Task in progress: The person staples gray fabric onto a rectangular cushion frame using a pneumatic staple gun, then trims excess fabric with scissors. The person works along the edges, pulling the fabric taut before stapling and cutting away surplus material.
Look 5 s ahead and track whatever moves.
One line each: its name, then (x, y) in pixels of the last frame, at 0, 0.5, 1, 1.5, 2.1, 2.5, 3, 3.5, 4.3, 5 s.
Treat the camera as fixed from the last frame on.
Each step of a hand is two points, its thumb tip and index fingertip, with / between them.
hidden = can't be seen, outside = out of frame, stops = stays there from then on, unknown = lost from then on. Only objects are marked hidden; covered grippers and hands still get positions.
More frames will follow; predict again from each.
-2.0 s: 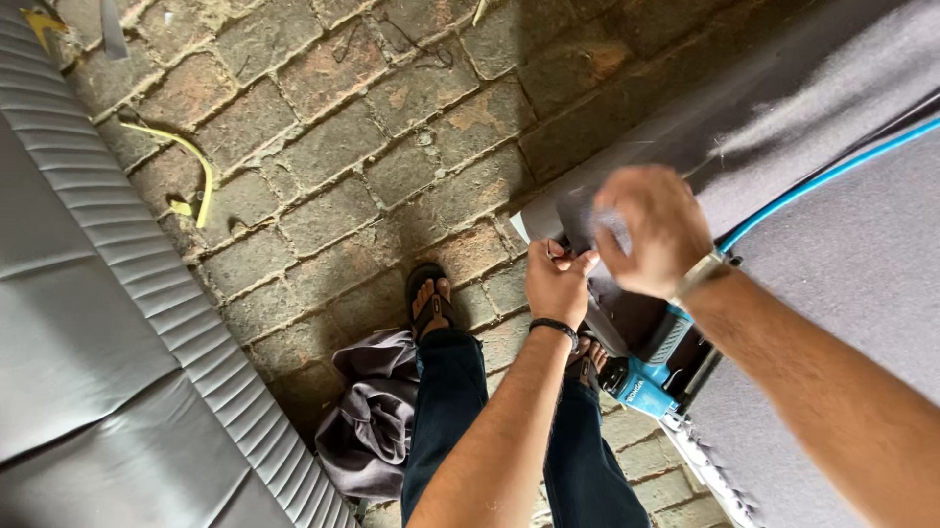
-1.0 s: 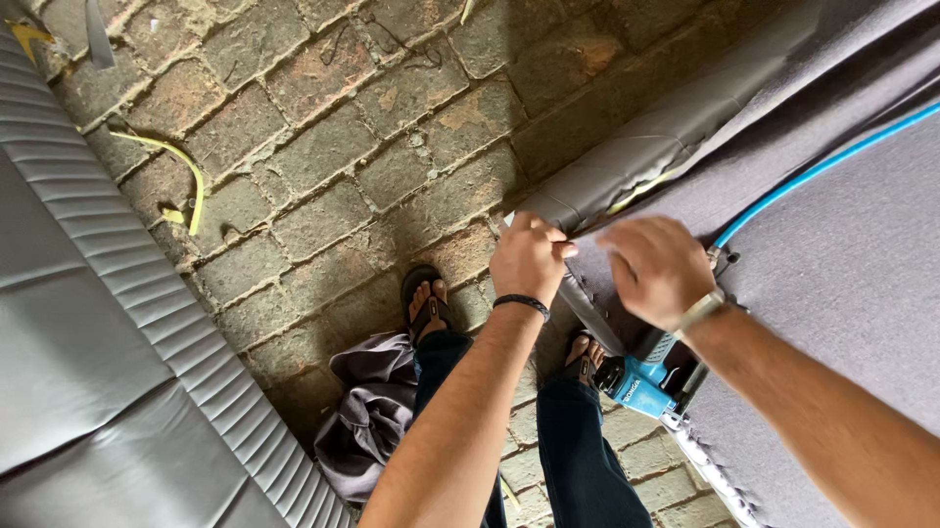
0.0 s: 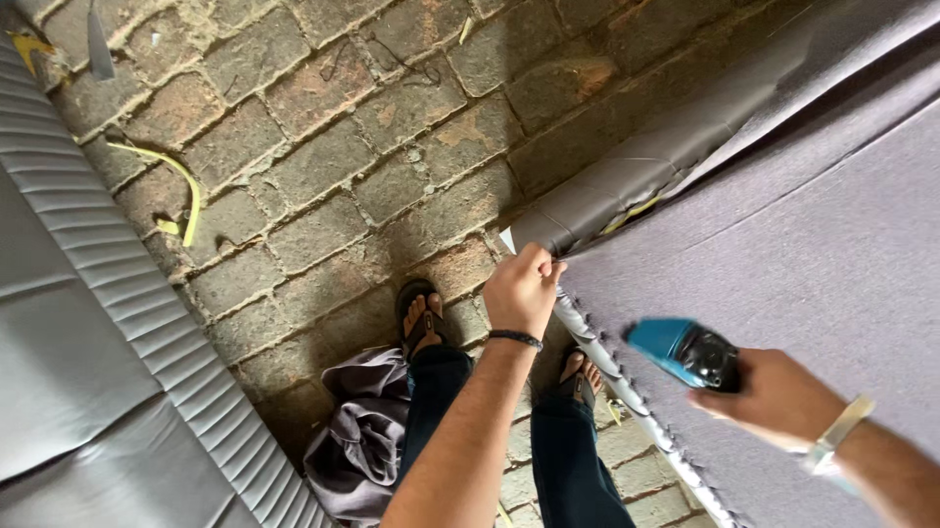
blue pneumatic staple gun: (686, 353) (618, 298) (614, 290) (605, 295) (611, 315) (682, 349) (930, 372) hidden hidden outside
gray fabric cover sheet: (793, 279) (787, 295) (772, 291) (799, 270) (799, 270) (799, 270) (799, 270) (799, 270) (799, 270) outside
left hand: (564, 265)/(544, 272) (556, 265)/(538, 248) (553, 272)/(542, 245) (508, 314)/(513, 279) (485, 320)/(496, 299) (431, 292)/(440, 280) (638, 83)/(677, 75) unknown
right hand: (683, 399)/(696, 381) (605, 336)/(613, 332) (600, 326)/(605, 327) (594, 328)/(599, 326) (603, 347)/(615, 358) (645, 378)/(656, 401) (872, 373)/(857, 439) unknown

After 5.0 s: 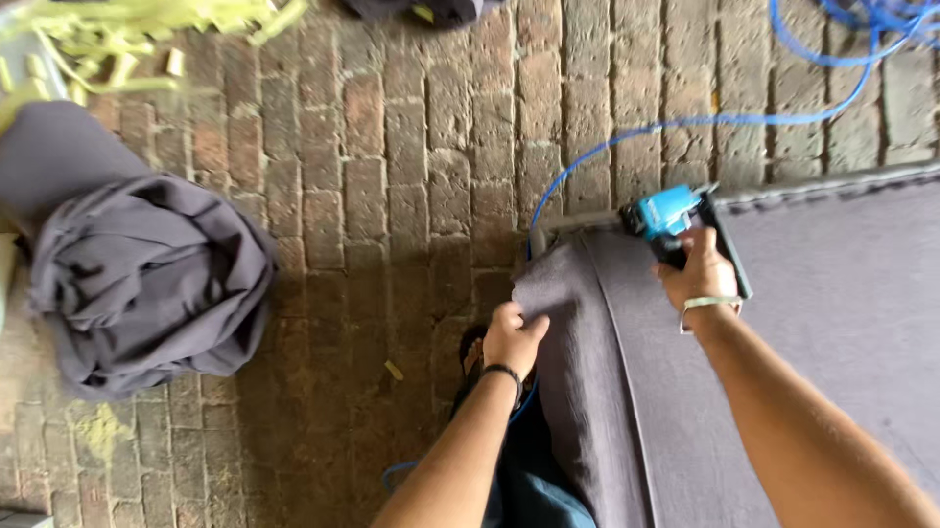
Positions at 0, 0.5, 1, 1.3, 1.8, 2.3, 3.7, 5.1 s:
blue pneumatic staple gun: (679, 227) (672, 199) (667, 204) (667, 204) (667, 204) (667, 204) (658, 247) (623, 259)
gray fabric cover sheet: (749, 367) (714, 338) (693, 345) (724, 346) (710, 347) (700, 345) (707, 344) (715, 339)
left hand: (541, 320)/(512, 308) (547, 278)/(534, 249) (518, 255)/(515, 249) (633, 311)/(597, 306) (624, 279)/(592, 272) (572, 245)/(562, 255) (558, 237)/(533, 225) (592, 314)/(571, 303)
right hand: (652, 269)/(688, 237) (636, 236)/(642, 206) (562, 238)/(556, 213) (577, 232)/(574, 214) (556, 234)/(558, 211) (554, 232)/(557, 213) (636, 259)/(654, 252) (607, 276)/(627, 279)

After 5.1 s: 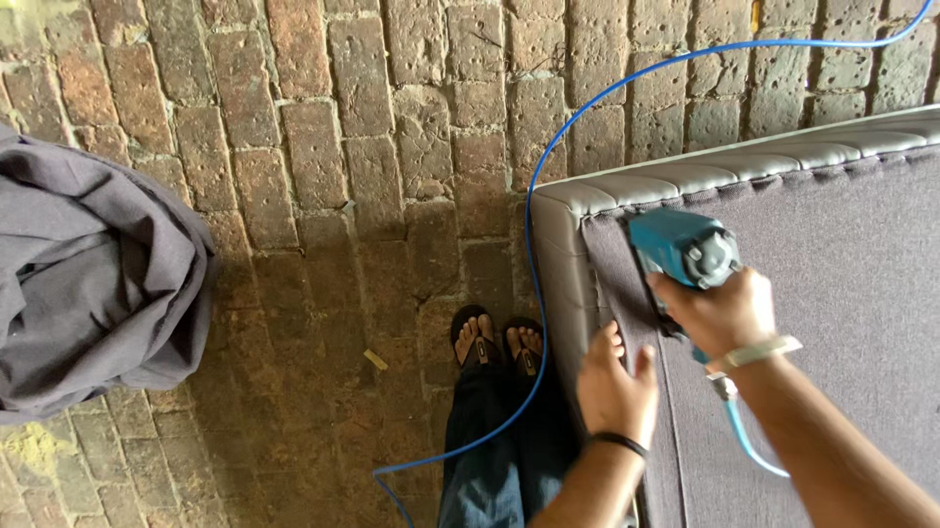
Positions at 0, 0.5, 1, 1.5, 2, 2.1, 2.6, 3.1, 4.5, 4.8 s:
blue pneumatic staple gun: (684, 260) (674, 280) (658, 301) (678, 337) (700, 366) (724, 369) (845, 395) (806, 397) (664, 372) (659, 385)
gray fabric cover sheet: (778, 345) (782, 346) (788, 350) (786, 353) (822, 360) (822, 360) (822, 360) (822, 360) (781, 380) (782, 379)
left hand: (642, 333)/(611, 316) (602, 311)/(596, 326) (605, 316)/(598, 327) (613, 387)/(609, 399) (637, 418)/(613, 374) (662, 430)/(630, 362) (782, 443)/(762, 402) (666, 395)/(673, 409) (652, 446)/(629, 440) (610, 451)/(607, 459)
right hand: (660, 281)/(684, 283) (668, 310)/(700, 307) (659, 332)/(684, 320) (665, 363)/(690, 350) (695, 376)/(663, 363) (718, 378)/(675, 359) (862, 402)/(816, 377) (788, 423)/(757, 385) (671, 417)/(702, 410) (666, 422)/(695, 418)

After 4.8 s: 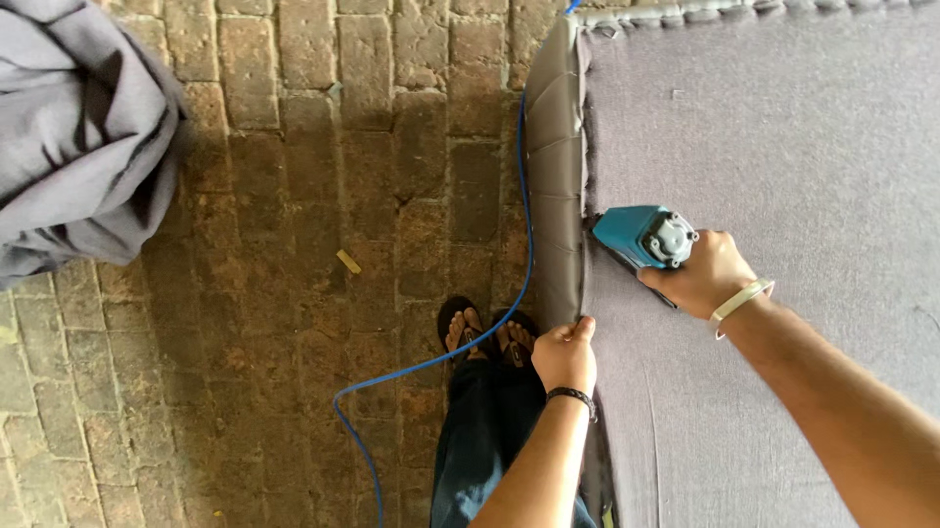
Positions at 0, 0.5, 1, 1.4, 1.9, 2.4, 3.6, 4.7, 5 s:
blue pneumatic staple gun: (645, 241) (639, 305) (636, 321) (642, 368) (654, 422) (643, 435) (650, 497) outside outside
gray fabric cover sheet: (771, 264) (767, 288) (762, 305) (764, 348) (759, 424) (752, 437) (755, 491) outside outside
left hand: (586, 319)/(583, 333) (592, 330)/(584, 332) (592, 406)/(591, 432) (595, 401)/(587, 421) (643, 500)/(611, 483) (604, 485)/(599, 489) outside outside outside
right hand: (649, 275)/(679, 274) (649, 334)/(670, 319) (647, 357)/(669, 349) (655, 398)/(670, 385) (655, 455)/(680, 445) (649, 473)/(677, 467) outside/(675, 524) outside outside

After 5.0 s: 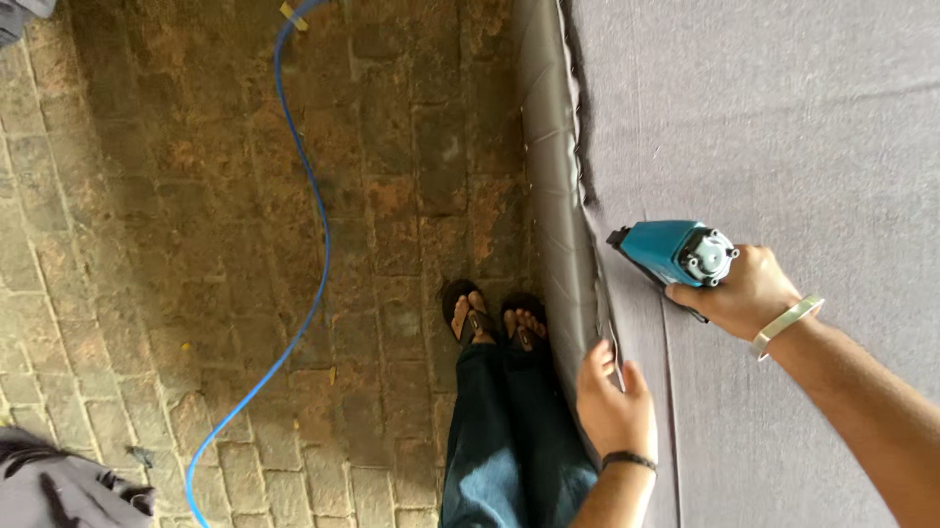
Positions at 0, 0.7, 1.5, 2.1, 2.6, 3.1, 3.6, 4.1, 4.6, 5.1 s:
blue pneumatic staple gun: (674, 255) (687, 281) (661, 256) (646, 274) (674, 303) (641, 335) (648, 343) (723, 424) (736, 455) (736, 459)
gray fabric cover sheet: (778, 257) (798, 304) (787, 269) (771, 273) (773, 285) (797, 332) (753, 361) (787, 402) stops
left hand: (628, 373)/(604, 357) (684, 448)/(647, 429) (601, 299)/(592, 311) (598, 301)/(589, 314) (626, 377)/(617, 393) (608, 369)/(603, 379) (609, 366)/(598, 369) (610, 410)/(616, 397) (675, 501)/(651, 434) (604, 331)/(593, 313)
right hand: (671, 292)/(699, 283) (686, 322)/(717, 319) (661, 292)/(684, 288) (651, 313)/(680, 309) (667, 334)/(676, 320) (650, 365)/(678, 355) (639, 369)/(651, 381) (707, 451)/(681, 420) (738, 480)/(688, 435) (749, 487)/(703, 443)

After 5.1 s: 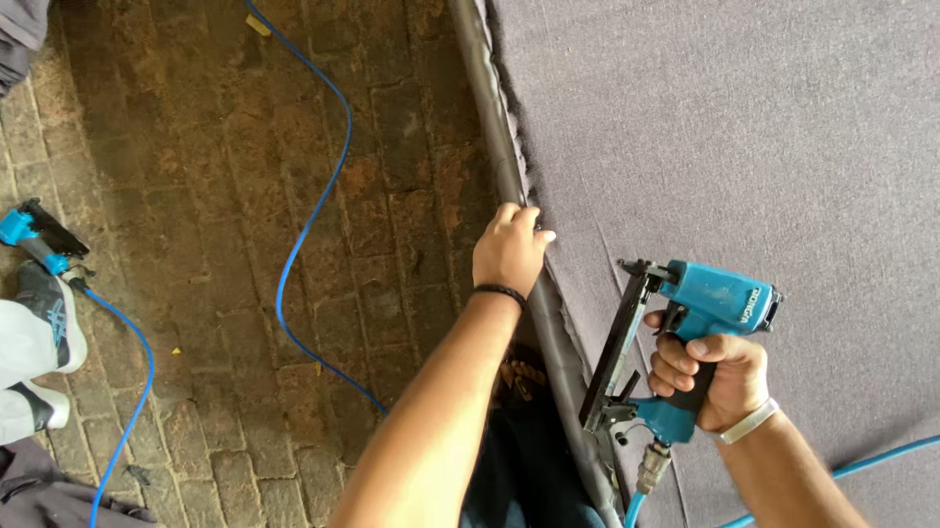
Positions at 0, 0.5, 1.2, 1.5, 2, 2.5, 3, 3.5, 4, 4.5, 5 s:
blue pneumatic staple gun: (687, 323) (679, 317) (597, 329) (616, 344) (616, 353) (617, 346) (617, 348) (615, 349) (630, 345) (679, 286) (601, 247)
gray fabric cover sheet: (749, 242) (749, 242) (749, 242) (749, 242) (749, 242) (749, 242) (749, 242) (749, 242) (749, 242) (751, 258) (717, 261)
left hand: (546, 228)/(534, 213) (546, 217)/(536, 218) (583, 304)/(534, 269) (596, 323)/(539, 289) (600, 327)/(538, 290) (601, 321)/(538, 286) (604, 323)/(540, 286) (603, 320)/(539, 283) (603, 332)/(563, 344) (636, 352)/(606, 364) (579, 350)/(580, 364)
right hand: (701, 343)/(656, 320) (663, 334)/(645, 318) (562, 254)/(564, 235) (544, 220)/(546, 215) (538, 226)/(548, 227) (536, 216)/(546, 213) (540, 214)/(551, 214) (542, 212)/(550, 214) (623, 396)/(621, 329) (665, 327)/(701, 324) (595, 274)/(641, 269)

